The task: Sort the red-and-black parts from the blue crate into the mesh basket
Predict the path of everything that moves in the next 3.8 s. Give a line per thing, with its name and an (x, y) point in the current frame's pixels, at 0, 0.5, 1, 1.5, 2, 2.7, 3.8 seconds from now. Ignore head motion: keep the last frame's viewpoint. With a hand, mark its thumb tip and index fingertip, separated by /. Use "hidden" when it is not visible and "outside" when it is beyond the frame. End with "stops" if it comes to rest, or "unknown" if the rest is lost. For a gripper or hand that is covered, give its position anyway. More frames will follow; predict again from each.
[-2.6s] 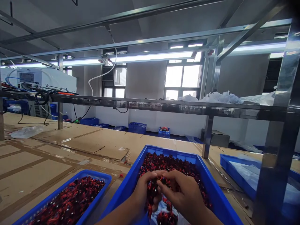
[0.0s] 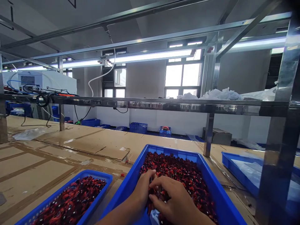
left hand: (155, 171)/(156, 184) (146, 160)/(153, 182) (150, 162)/(155, 181) (150, 162)/(156, 184) (154, 167)/(156, 183) (153, 168)/(157, 180) (151, 164)/(155, 174)
right hand: (154, 197)/(150, 190) (154, 192)/(152, 185) (162, 171)/(164, 177) (153, 191)/(146, 190) (161, 192)/(156, 185) (159, 188)/(160, 185) (157, 185)/(150, 178)

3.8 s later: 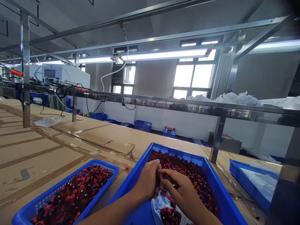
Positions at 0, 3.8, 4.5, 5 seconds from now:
handful of red-and-black parts: (158, 182) (159, 186) (169, 184) (166, 178)
left hand: (158, 160)/(161, 170) (157, 163)/(160, 190) (176, 179)/(172, 178) (171, 174)/(168, 173)
right hand: (163, 180)/(157, 173) (164, 190)/(156, 183) (177, 172)/(172, 171) (177, 169)/(175, 175)

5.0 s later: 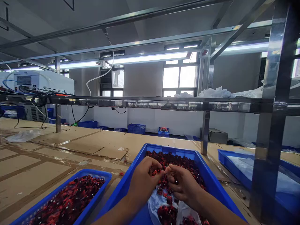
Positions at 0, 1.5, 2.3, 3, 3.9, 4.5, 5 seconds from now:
handful of red-and-black parts: (158, 175) (154, 182) (154, 187) (154, 193) (151, 189) (149, 199) (151, 188)
left hand: (163, 171)/(160, 170) (157, 162)/(163, 173) (158, 165)/(161, 182) (150, 160)/(164, 171) (150, 158)/(163, 170) (154, 160)/(169, 181) (148, 158)/(162, 174)
right hand: (169, 165)/(167, 171) (161, 183)/(161, 183) (165, 176)/(161, 169) (156, 195)/(151, 190) (161, 187)/(157, 190) (165, 190)/(156, 184) (165, 184)/(160, 179)

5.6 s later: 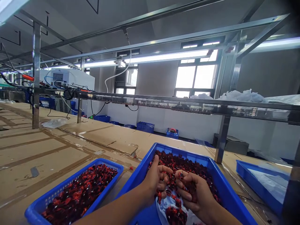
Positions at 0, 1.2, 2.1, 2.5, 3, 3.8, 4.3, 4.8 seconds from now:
handful of red-and-black parts: (165, 184) (158, 179) hidden hidden hidden hidden (184, 189) (180, 206)
left hand: (158, 155)/(172, 171) (152, 153)/(162, 164) (154, 159)/(168, 169) (157, 162)/(169, 171) (171, 177)/(168, 168) (184, 190)/(183, 183) (183, 188)/(182, 177) (185, 194)/(178, 187)
right hand: (182, 178)/(179, 177) (170, 195)/(162, 187) (164, 195)/(156, 186) (164, 198)/(159, 190) (170, 190)/(166, 178) (185, 165)/(181, 161) (178, 176)/(180, 186) (171, 184)/(176, 197)

